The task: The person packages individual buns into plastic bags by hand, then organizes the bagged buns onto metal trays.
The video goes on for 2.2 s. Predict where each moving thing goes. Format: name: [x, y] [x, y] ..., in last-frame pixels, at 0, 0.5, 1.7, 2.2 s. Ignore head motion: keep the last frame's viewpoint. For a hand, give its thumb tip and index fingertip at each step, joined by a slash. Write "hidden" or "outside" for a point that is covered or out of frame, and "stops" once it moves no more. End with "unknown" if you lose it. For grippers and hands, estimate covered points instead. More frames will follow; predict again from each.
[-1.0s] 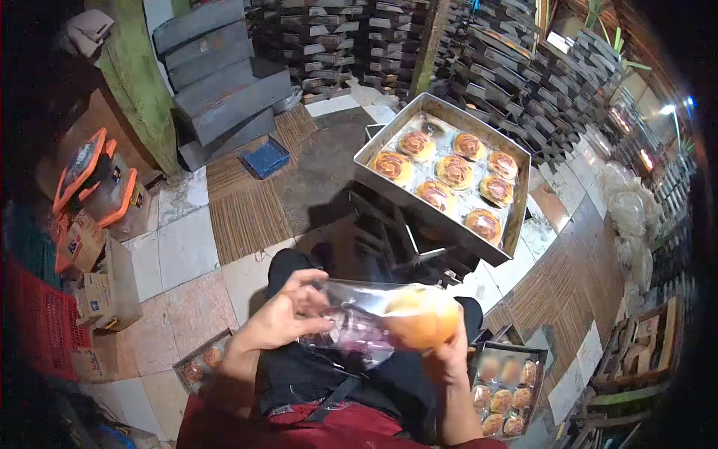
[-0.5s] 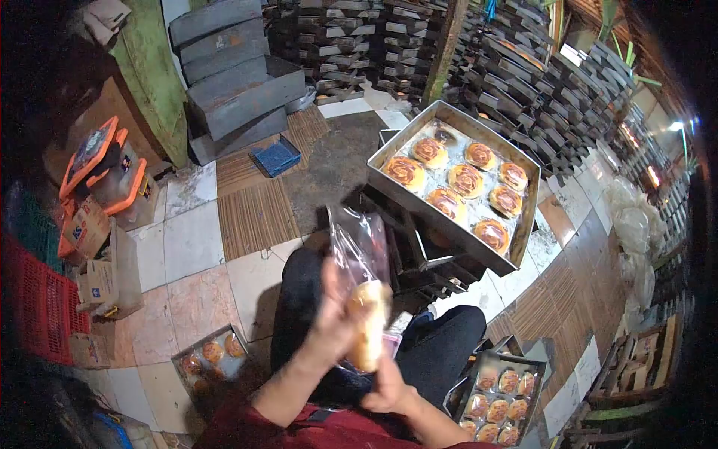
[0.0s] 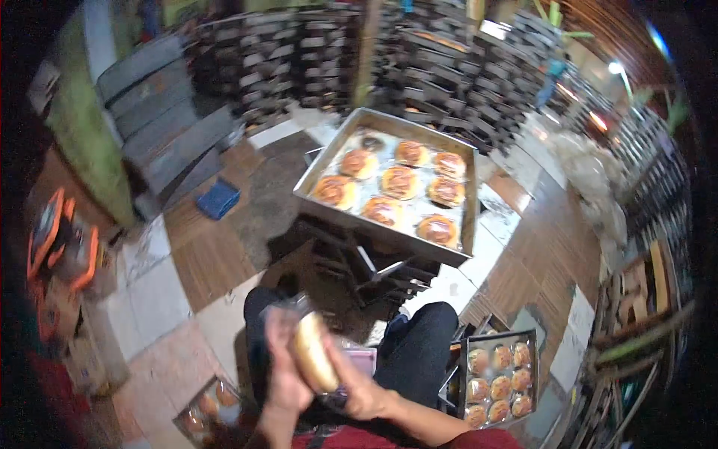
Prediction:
golden round bun: [315, 352] [302, 329] [348, 320] [293, 374]
clear plastic bag: [311, 346] [304, 329] [352, 307] [292, 367]
left hand: [290, 350]/[286, 311] [269, 319]/[304, 318] [269, 351]/[314, 336] [276, 355]/[275, 358]
right hand: [321, 403]/[325, 337] [311, 382]/[305, 358] [338, 350]/[347, 304] [300, 358]/[297, 352]

